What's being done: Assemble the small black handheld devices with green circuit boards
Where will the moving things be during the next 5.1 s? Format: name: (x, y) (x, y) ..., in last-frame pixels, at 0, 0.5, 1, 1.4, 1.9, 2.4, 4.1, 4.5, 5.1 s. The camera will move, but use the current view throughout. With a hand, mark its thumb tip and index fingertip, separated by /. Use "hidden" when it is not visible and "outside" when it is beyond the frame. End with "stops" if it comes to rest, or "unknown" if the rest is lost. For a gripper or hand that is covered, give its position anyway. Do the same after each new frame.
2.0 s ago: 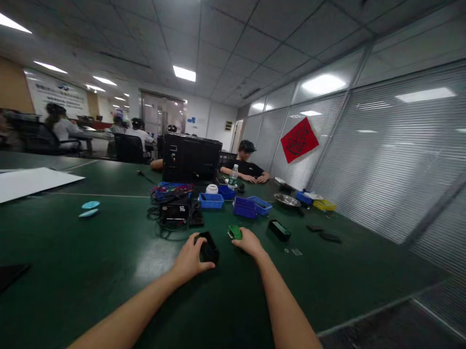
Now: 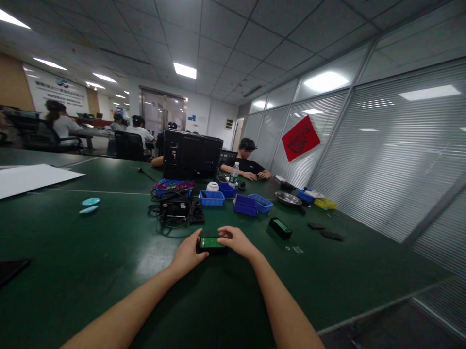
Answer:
black plastic device casing: (213, 248) (215, 240) (228, 232) (220, 234) (222, 230) (215, 238) (76, 254) (78, 253) (127, 256)
green circuit board with small screen: (212, 242) (216, 235) (228, 228) hidden hidden hidden hidden hidden hidden
left hand: (205, 254)/(202, 230) (201, 248)/(199, 230) (202, 248)/(201, 232) (201, 248)/(201, 232) (202, 248)/(201, 233) (205, 245)/(202, 231) (82, 255)/(69, 243) (81, 257)/(63, 246) (127, 262)/(121, 247)
right hand: (219, 241)/(217, 231) (218, 243)/(223, 236) (229, 231)/(233, 230) (221, 241)/(225, 229) (224, 239)/(226, 228) (220, 234)/(218, 230) (218, 236)/(217, 238) stops

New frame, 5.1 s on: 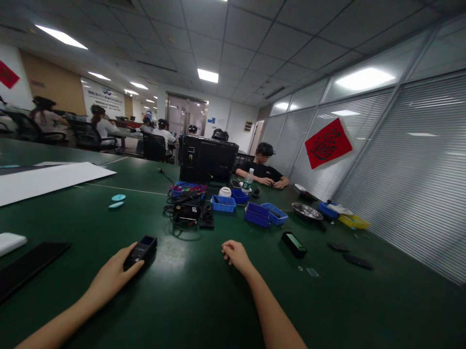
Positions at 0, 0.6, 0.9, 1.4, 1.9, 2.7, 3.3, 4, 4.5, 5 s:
black plastic device casing: (141, 253) (217, 255) (222, 247) (246, 240) (250, 243) (233, 242) (217, 256) (212, 254) stops
left hand: (141, 259)/(137, 244) (214, 271)/(214, 244) (213, 274)/(220, 261) (212, 274)/(219, 263) (212, 274)/(219, 259) (210, 267)/(212, 243) (211, 267)/(214, 249) (213, 270)/(213, 261) stops
right hand: (224, 248)/(222, 248) (226, 241)/(224, 243) (221, 253)/(230, 234) (243, 245)/(252, 237) (250, 239)/(255, 242) (240, 235)/(231, 238) (223, 252)/(222, 254) (243, 240)/(250, 234) stops

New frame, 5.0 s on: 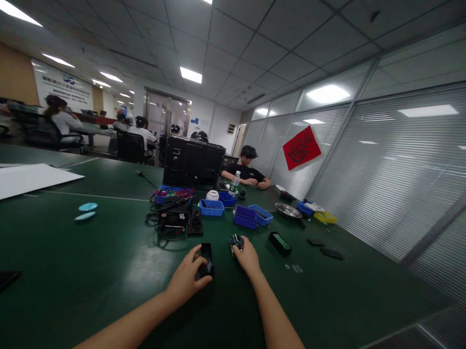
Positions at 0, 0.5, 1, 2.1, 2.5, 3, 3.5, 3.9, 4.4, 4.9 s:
green circuit board with small screen: (236, 243) (238, 247) (244, 246) (229, 251) (232, 245) (213, 255) (211, 261) (209, 258) (205, 271) (197, 272)
left hand: (207, 277)/(207, 266) (209, 275)/(206, 254) (209, 275)/(207, 256) (205, 275)/(205, 252) (195, 267)/(198, 249) (199, 269)/(200, 250) (198, 268)/(200, 249) (194, 258)/(196, 245) (210, 274)/(208, 251) (203, 277)/(205, 258)
right hand: (235, 245)/(241, 236) (233, 246)/(240, 238) (247, 241)/(251, 240) (230, 253)/(231, 243) (233, 247)/(234, 239) (217, 257)/(216, 246) (216, 260)/(215, 248) (211, 265)/(213, 248) (216, 250)/(214, 257) (228, 243)/(225, 244)

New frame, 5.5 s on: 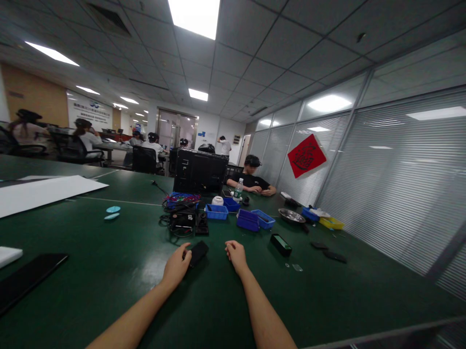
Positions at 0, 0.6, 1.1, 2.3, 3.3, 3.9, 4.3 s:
black plastic device casing: (197, 254) (189, 250) (187, 247) (187, 249) hidden (113, 236) (112, 236)
left hand: (189, 251)/(190, 244) (185, 247)/(179, 237) (182, 246)/(181, 241) (188, 258)/(185, 246) unknown
right hand: (228, 244)/(225, 244) (229, 246)/(226, 246) (229, 246)/(227, 246) (217, 256)/(213, 255) (230, 248)/(226, 249) (227, 258)/(222, 263) (218, 260)/(215, 270)

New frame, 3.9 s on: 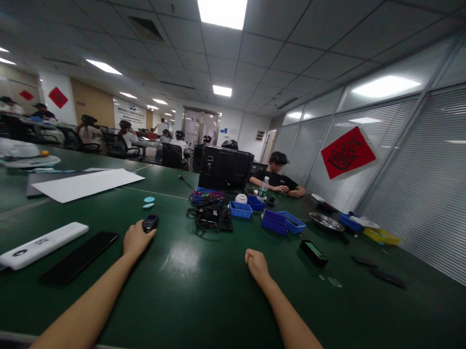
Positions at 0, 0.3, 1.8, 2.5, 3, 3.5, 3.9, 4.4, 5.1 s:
black plastic device casing: (150, 224) (149, 224) (231, 245) (249, 250) (259, 245) (277, 236) (244, 251) (241, 259) (240, 259)
right hand: (252, 259)/(247, 263) (243, 259)/(240, 269) (214, 260)/(208, 249) (247, 255)/(255, 240) (259, 252)/(268, 241) (274, 240)/(287, 232) (248, 243)/(245, 246) (257, 244)/(252, 247) (264, 249)/(268, 248)

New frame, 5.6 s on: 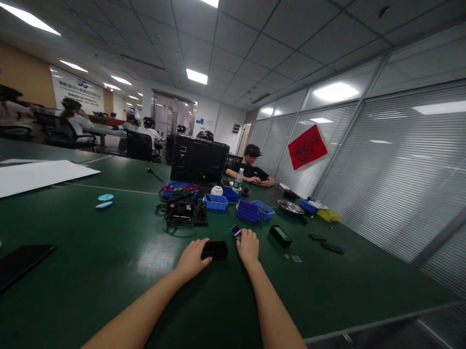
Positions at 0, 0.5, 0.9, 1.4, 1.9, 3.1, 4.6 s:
green circuit board with small screen: (237, 233) (234, 237) (234, 236) (235, 235) (233, 225) (216, 243) (214, 247)
right hand: (240, 240)/(241, 234) (236, 237)/(240, 237) (236, 239)/(240, 236) (238, 241)/(242, 235) (237, 232)/(237, 224) (221, 253)/(219, 240) (221, 245)/(219, 247)

